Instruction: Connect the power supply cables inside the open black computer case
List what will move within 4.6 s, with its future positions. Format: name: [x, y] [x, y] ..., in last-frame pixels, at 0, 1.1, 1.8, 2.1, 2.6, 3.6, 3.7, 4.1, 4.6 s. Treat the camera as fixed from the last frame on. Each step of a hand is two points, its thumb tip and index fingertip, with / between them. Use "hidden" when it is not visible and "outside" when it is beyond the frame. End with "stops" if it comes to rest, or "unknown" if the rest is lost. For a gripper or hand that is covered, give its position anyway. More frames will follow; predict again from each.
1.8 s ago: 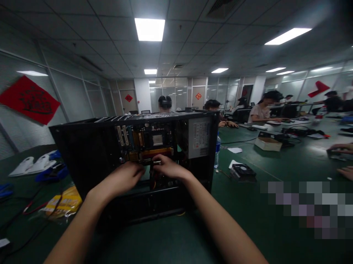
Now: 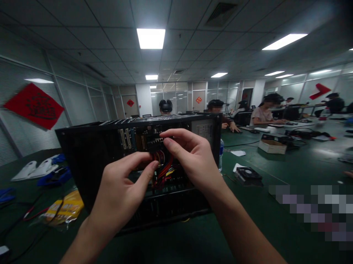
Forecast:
multicolored power cable bundle with black connector: [159, 155] [162, 175] stops
left hand: [158, 166]/[156, 162] [158, 173]/[158, 179] [157, 173]/[156, 179] [157, 171]/[156, 178] [157, 171]/[156, 177] [158, 171]/[157, 176] [158, 171]/[157, 176] [160, 172]/[158, 175] [165, 174]/[157, 179]
right hand: [164, 141]/[160, 139] [164, 165]/[166, 165] [163, 169]/[166, 172] [162, 167]/[165, 170] [163, 166]/[165, 171] [163, 168]/[163, 168] stops

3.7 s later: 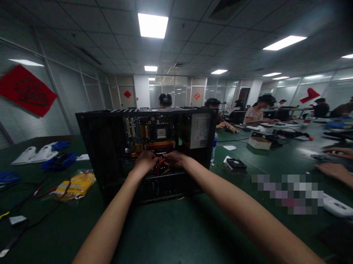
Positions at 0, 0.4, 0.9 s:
left hand: [158, 158]/[157, 162] [160, 158]/[158, 162] [165, 161]/[157, 165]

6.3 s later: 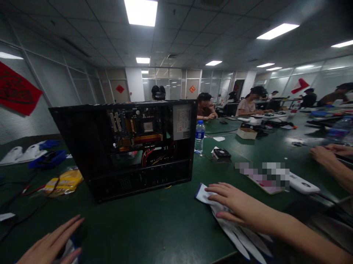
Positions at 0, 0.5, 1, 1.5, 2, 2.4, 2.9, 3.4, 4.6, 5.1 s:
multicolored power cable bundle with black connector: [149, 154] [150, 154] [150, 155] [149, 158] [142, 158] [144, 156] [151, 140] [153, 137] [149, 136] [148, 137]
white and blue work glove: [229, 220] [209, 188] stops
right hand: [219, 216]/[208, 202] [139, 155]/[142, 158] [155, 158]/[152, 159] [148, 154]/[151, 157] [138, 153]/[144, 159] [143, 160]/[153, 164] [145, 136]/[149, 150] [149, 126]/[152, 139] [147, 124]/[150, 137] [146, 125]/[146, 136]

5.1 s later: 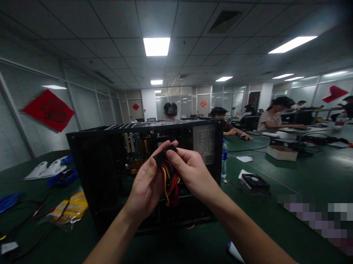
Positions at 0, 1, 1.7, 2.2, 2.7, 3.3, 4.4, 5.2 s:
multicolored power cable bundle with black connector: [167, 167] [166, 168] [173, 164] [172, 166] [170, 163] [166, 176] [165, 181] [162, 180]
left hand: [154, 156]/[167, 144] [153, 159]/[165, 144] [157, 161]/[162, 152] [162, 158]/[159, 154] [169, 160]/[162, 150] [162, 172]/[160, 186] [160, 175]/[160, 186] [158, 177]/[159, 184]
right hand: [165, 153]/[164, 165] [160, 165]/[156, 165] [165, 164]/[159, 159] [172, 150]/[166, 157] [170, 150]/[169, 158] [167, 164]/[169, 164] [166, 169]/[170, 175] [164, 174]/[163, 181]

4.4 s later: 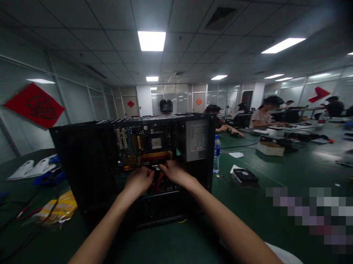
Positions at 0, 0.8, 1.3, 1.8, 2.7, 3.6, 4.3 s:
left hand: [154, 172]/[153, 182] [152, 173]/[152, 180] [154, 171]/[153, 179] [154, 171]/[153, 179] [155, 171]/[153, 178] [152, 177]/[151, 173] [158, 173]/[156, 176]
right hand: [160, 165]/[164, 171] [158, 170]/[157, 177] [159, 170]/[158, 172] [160, 169]/[157, 172] [160, 168]/[157, 171] [153, 164]/[154, 174] [168, 182]/[168, 180]

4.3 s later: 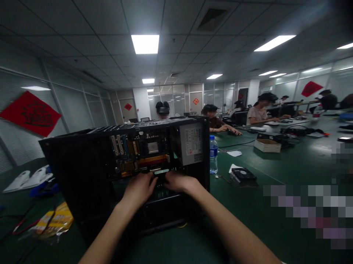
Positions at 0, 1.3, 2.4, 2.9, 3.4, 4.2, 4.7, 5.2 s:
multicolored power cable bundle with black connector: [159, 183] hidden [153, 167] [156, 179] [156, 178] [164, 188] [167, 170] [159, 171]
left hand: [156, 178]/[154, 182] [156, 207]/[152, 207] [148, 188]/[153, 191] [146, 176]/[150, 175] [144, 176]/[145, 173] [154, 175]/[154, 173] [146, 167]/[150, 163] [148, 167]/[153, 162]
right hand: [166, 187]/[167, 185] [141, 192]/[155, 206] [164, 164]/[164, 175] [148, 193]/[151, 189] [157, 170]/[149, 172] [156, 180]/[156, 180] [166, 153]/[166, 155] [155, 159]/[156, 159]

